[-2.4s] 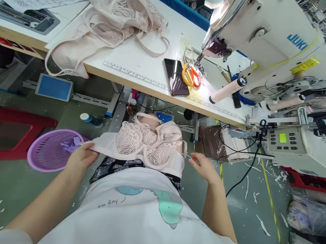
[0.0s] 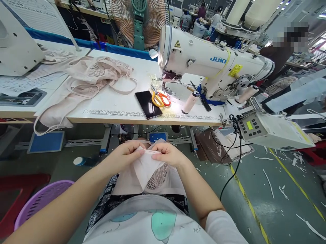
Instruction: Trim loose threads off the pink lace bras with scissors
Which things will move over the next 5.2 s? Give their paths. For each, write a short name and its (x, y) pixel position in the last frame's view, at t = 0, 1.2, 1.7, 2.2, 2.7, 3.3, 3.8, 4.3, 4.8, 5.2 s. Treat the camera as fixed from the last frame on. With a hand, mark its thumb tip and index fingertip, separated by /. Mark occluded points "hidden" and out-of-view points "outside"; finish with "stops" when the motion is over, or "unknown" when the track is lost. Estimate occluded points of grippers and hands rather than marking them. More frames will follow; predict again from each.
pink lace bra: (150, 174) (149, 170) (151, 169) (156, 154) (152, 119) (150, 114) stops
left hand: (147, 150)/(145, 158) (139, 154)/(143, 158) (140, 156)/(148, 159) (147, 122)/(156, 125) (143, 78)/(146, 84) (144, 81)/(147, 85) (144, 80)/(147, 84) (145, 81)/(147, 82) (147, 79)/(148, 83) (147, 78)/(147, 83)
right hand: (151, 158)/(152, 157) (155, 148)/(152, 148) (159, 147)/(159, 148) (164, 117)/(161, 118) (157, 86)/(154, 89) (158, 86)/(154, 90) (158, 85)/(155, 89) (155, 86)/(153, 87) (154, 86)/(153, 89) (157, 84)/(152, 85)

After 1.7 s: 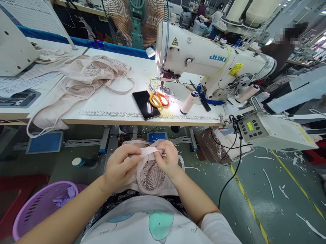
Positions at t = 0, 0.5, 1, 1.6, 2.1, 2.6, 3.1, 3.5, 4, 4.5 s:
pink lace bra: (148, 174) (153, 158) (149, 121) (148, 115) (149, 112) (147, 112) (147, 113) (147, 114) (147, 112) (149, 111)
left hand: (136, 159)/(145, 163) (143, 125)/(152, 127) (140, 78)/(144, 84) (141, 81)/(144, 85) (141, 80)/(144, 84) (143, 81)/(145, 82) (144, 78)/(145, 83) stops
right hand: (157, 150)/(156, 151) (162, 119)/(158, 120) (155, 86)/(152, 89) (155, 86)/(152, 90) (156, 85)/(153, 89) (153, 86)/(150, 87) (152, 86)/(151, 90) (154, 84)/(149, 85) (146, 82)/(145, 82) (150, 89)/(149, 88)

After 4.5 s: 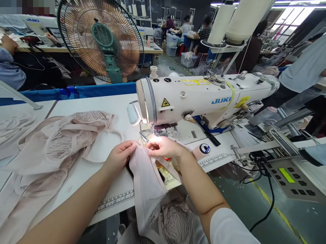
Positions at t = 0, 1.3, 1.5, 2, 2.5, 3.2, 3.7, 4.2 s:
left hand: (138, 145)/(140, 148) (141, 151)/(138, 152) (141, 151)/(139, 152) (139, 147)/(138, 153) (137, 145)/(137, 151) (134, 145)/(134, 152) (136, 145)/(137, 151) unknown
right hand: (149, 156)/(147, 154) (141, 153)/(144, 155) (141, 152)/(144, 155) (141, 152)/(143, 154) (141, 150)/(144, 151) (141, 150)/(145, 153) (141, 149)/(145, 152) (140, 154)/(143, 151)

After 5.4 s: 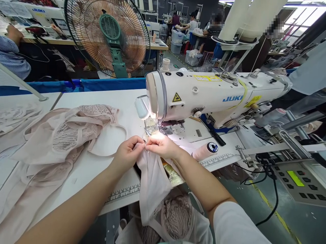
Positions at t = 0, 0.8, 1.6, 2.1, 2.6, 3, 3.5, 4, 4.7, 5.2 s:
pink lace bra: (162, 200) (162, 200) (164, 201) (163, 201) (162, 199) (163, 199) (162, 198) (162, 200) (163, 200) (158, 209)
scissors with orange and red handles: (167, 158) (167, 158) (167, 158) (167, 158) (167, 158) (167, 158) (167, 158) (167, 158) (167, 158) (155, 148)
left hand: (144, 143)/(143, 148) (146, 143)/(144, 143) (143, 142)/(143, 143) (145, 145)/(145, 146) (143, 144)/(142, 147) (143, 145)/(141, 149) (146, 143)/(145, 148) (144, 144)/(145, 149) (146, 146)/(147, 149) (145, 152)/(144, 156)
right hand: (148, 146)/(151, 149) (146, 145)/(149, 147) (147, 147)/(149, 147) (148, 147)/(148, 148) (147, 147)/(150, 150) (149, 148)/(151, 151) (148, 148)/(149, 149) (147, 150)/(149, 149) (150, 149)/(150, 151) (159, 143)/(162, 145)

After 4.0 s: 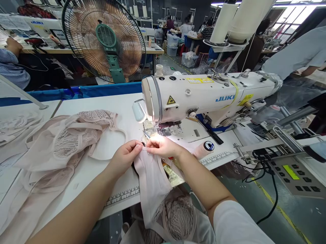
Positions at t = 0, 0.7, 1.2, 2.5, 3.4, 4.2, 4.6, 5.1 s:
pink lace bra: (162, 200) (163, 200) (158, 209) (151, 220) (153, 217) (153, 217) (155, 215) (157, 212)
scissors with orange and red handles: (164, 158) (164, 158) (153, 149) (165, 175) (164, 173) (172, 163) (160, 161) (161, 156)
left hand: (143, 146)/(144, 151) (144, 148)/(146, 151) (144, 154)/(143, 158) (145, 160)/(143, 163) (145, 160)/(143, 162) (145, 159)/(142, 160) (146, 156)/(142, 160) (140, 147)/(136, 152)
right hand: (145, 152)/(148, 151) (149, 151)/(149, 153) (157, 145)/(161, 146) (170, 180)/(172, 176) (169, 178)/(172, 175) (169, 169)/(177, 172) (155, 167)/(164, 164) (153, 163)/(157, 160)

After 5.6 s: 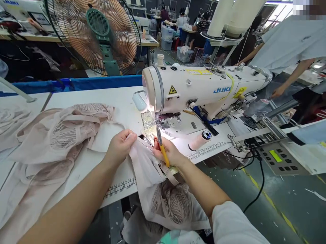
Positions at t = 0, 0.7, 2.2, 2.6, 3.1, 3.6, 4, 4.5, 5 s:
pink lace bra: (160, 193) (165, 198) (165, 190) (165, 189) (166, 189) (165, 192) (165, 191) (163, 187) (161, 196)
scissors with orange and red handles: (160, 144) (168, 147) (167, 137) stops
left hand: (142, 140)/(139, 144) (148, 142)/(144, 149) (142, 142)/(142, 142) (143, 143)/(142, 143) (141, 141)/(140, 142) (138, 143)/(138, 145) (138, 143)/(136, 145) (142, 140)/(139, 146) (142, 140)/(139, 146)
right hand: (155, 153)/(159, 150) (163, 150)/(163, 150) (145, 145)/(143, 147) (148, 146)/(144, 148) (146, 148)/(146, 148) (148, 144)/(149, 150) (147, 144)/(145, 148) (147, 153)/(147, 151) (158, 156)/(154, 153)

